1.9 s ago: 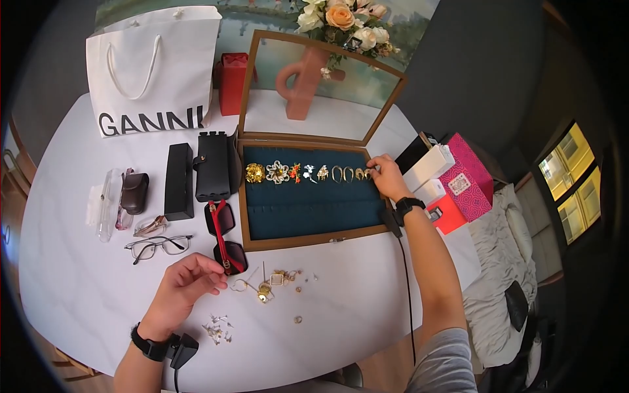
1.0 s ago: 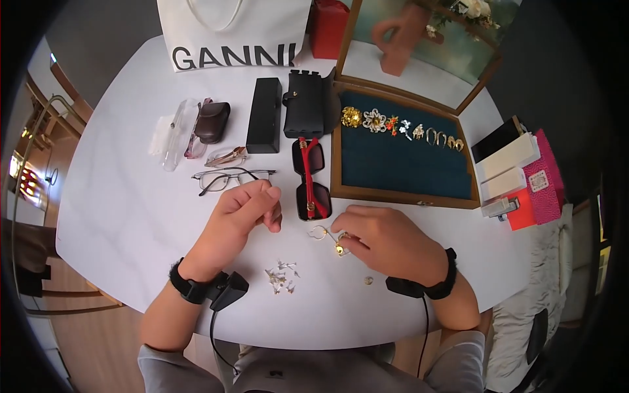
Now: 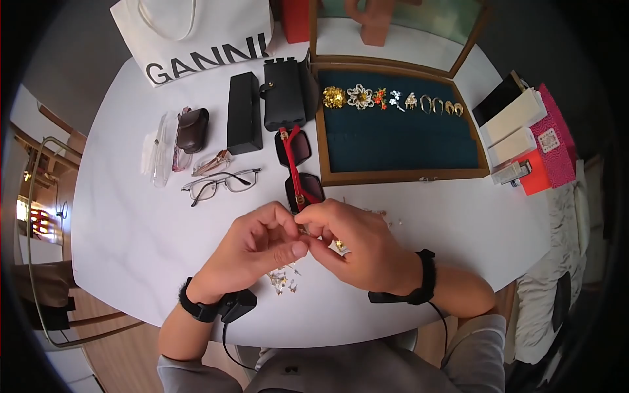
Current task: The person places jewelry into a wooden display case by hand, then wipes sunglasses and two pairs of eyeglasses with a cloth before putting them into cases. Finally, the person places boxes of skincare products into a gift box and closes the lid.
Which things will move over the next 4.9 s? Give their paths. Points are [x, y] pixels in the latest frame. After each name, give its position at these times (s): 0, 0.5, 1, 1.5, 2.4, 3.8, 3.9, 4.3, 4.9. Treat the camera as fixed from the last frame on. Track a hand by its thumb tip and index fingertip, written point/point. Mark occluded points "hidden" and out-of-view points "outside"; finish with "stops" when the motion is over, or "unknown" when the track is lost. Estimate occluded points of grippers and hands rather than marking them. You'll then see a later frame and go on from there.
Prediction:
hoop earring with bar pendant: [302, 230] [285, 203] [270, 180] [290, 180] [343, 179] [343, 101] [341, 100] [338, 111] [343, 121]
left hand: [301, 248]/[300, 238] [279, 233]/[274, 224] [257, 211]/[256, 197] [275, 188]/[264, 188] [336, 185]/[350, 180] [333, 103]/[333, 99] [329, 100]/[333, 95] [325, 112]/[328, 108] [326, 122]/[328, 116]
right hand: [310, 242]/[302, 220] [313, 233]/[296, 209] [326, 215]/[319, 204] [387, 172]/[392, 166] [369, 193]/[367, 189] [355, 98]/[357, 96] [353, 98]/[356, 95] [351, 111]/[352, 109] [357, 126]/[357, 126]

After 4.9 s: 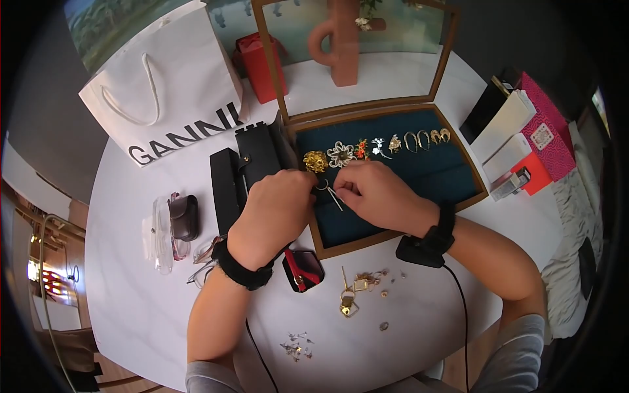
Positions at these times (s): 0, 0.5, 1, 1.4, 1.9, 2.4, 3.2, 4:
hoop earring with bar pendant: [347, 289] [347, 289] [347, 289] [347, 289] [347, 289] [340, 297] [346, 190] [346, 160]
left hand: [310, 197]/[311, 188] [312, 198]/[312, 188] [313, 197]/[314, 185] [305, 187]/[305, 176] [312, 198]/[302, 184] [310, 200]/[300, 181] [341, 178]/[345, 190] [321, 176]/[333, 158]
right hand: [342, 192]/[342, 191] [332, 183]/[344, 183] [342, 192]/[344, 198] [386, 215]/[385, 218] [355, 294]/[345, 292] [348, 295]/[340, 295] [355, 190]/[357, 186] [353, 161]/[350, 157]

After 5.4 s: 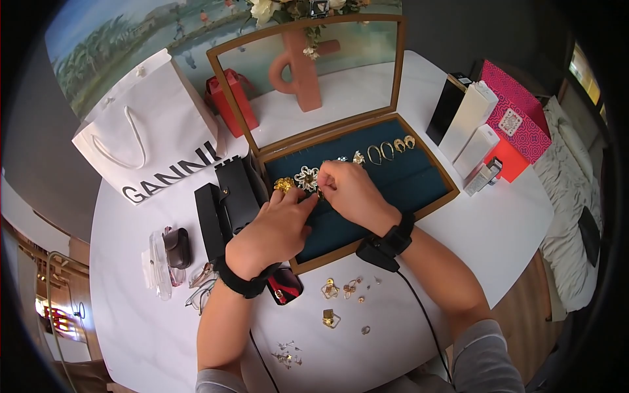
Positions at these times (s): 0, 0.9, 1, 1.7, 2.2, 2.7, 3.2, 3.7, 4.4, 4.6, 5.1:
hoop earring with bar pendant: hidden [317, 184] [318, 184] [316, 188] [317, 194] [316, 194] [321, 199] [320, 200] hidden hidden hidden
left hand: [302, 227]/[313, 197] [299, 206]/[299, 193] [300, 211]/[304, 195] [304, 228]/[308, 200] [302, 224]/[307, 194] [304, 224]/[307, 195] [305, 227]/[308, 200] [302, 222]/[307, 198] [278, 216]/[294, 208] [279, 225]/[299, 217] [287, 225]/[299, 218]
right hand: [324, 185]/[327, 183] [316, 186]/[313, 183] [318, 185]/[316, 183] [325, 185]/[323, 184] [328, 185]/[323, 186] [326, 190]/[320, 190] [336, 190]/[335, 192] [336, 197]/[334, 202] [323, 203]/[316, 207] [321, 212]/[311, 217] [324, 218]/[309, 220]

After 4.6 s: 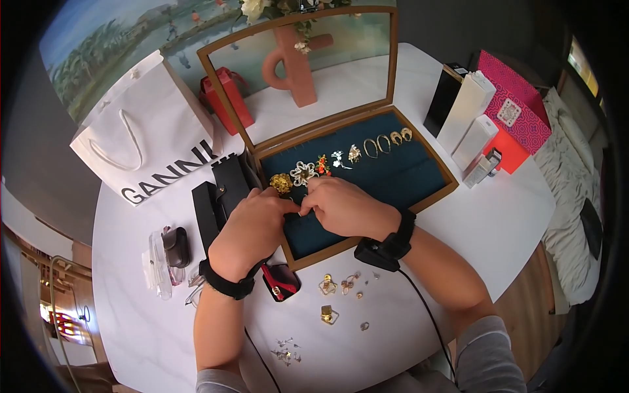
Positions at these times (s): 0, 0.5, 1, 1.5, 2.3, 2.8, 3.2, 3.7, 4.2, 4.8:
gold square earring: [327, 285] [327, 285] [327, 285] [327, 285] [323, 214] [282, 184] [265, 184] [279, 186] [290, 179] [283, 174]
left hand: [274, 221]/[295, 213] [283, 221]/[294, 214] [286, 215]/[289, 204] [283, 209]/[280, 197] [317, 192]/[324, 201] [275, 162]/[278, 164] [249, 159]/[254, 159] [265, 163]/[268, 165] [281, 169]/[288, 160] [275, 159]/[281, 150]
right hand: [317, 207]/[307, 213] [320, 213]/[305, 216] [320, 198]/[312, 201] [333, 276]/[329, 271] [335, 201]/[338, 201] [317, 187]/[318, 184] [313, 196]/[314, 194] [322, 184]/[322, 183] [308, 170]/[307, 177] [336, 204]/[327, 211]

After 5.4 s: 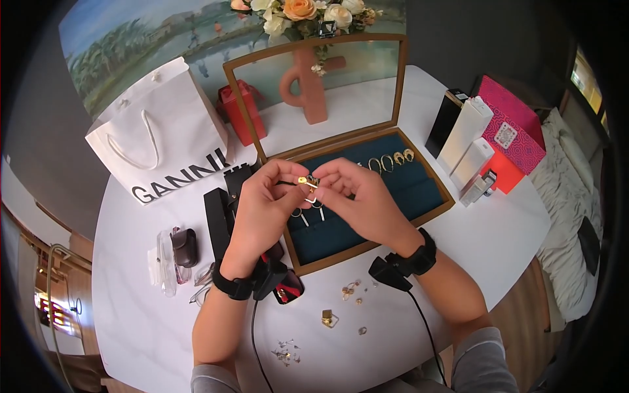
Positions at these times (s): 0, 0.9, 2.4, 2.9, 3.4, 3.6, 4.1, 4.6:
gold square earring: [309, 188] [316, 187] [318, 188] [319, 193] [313, 198] [314, 193] [315, 193] [319, 204]
right hand: [321, 187]/[319, 180] [322, 193]/[319, 180] [327, 187]/[320, 181] [327, 187]/[319, 183] [317, 190]/[315, 182] [318, 189]/[318, 183] [320, 188]/[324, 184] [332, 189]/[334, 192]

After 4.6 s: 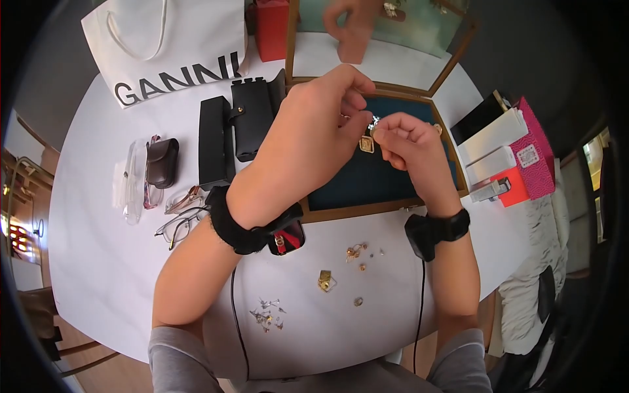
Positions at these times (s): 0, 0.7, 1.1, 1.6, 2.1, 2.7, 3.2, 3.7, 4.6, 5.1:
gold square earring: [367, 142] [363, 157] [365, 156] hidden hidden [369, 159] [370, 159] [368, 161] [361, 165] hidden
gold square earring: [326, 281] [326, 281] [326, 281] [326, 281] [326, 281] [326, 281] [326, 281] [326, 281] [324, 286] [412, 191]
left hand: [361, 115]/[368, 92] [360, 87]/[357, 73] [367, 99]/[363, 86] [371, 114]/[368, 100] [372, 118]/[369, 103] [372, 124]/[369, 110] [372, 130]/[368, 115] [370, 131]/[366, 119] [374, 130]/[368, 120] [407, 190]/[403, 188]
right hand: [379, 131]/[378, 136] [366, 141]/[370, 147] [366, 139]/[377, 143] [361, 154]/[375, 154] [363, 155]/[376, 154] [375, 148]/[376, 148] [366, 136]/[369, 142] [369, 140]/[374, 142] [334, 286]/[334, 284] [434, 166]/[423, 174]

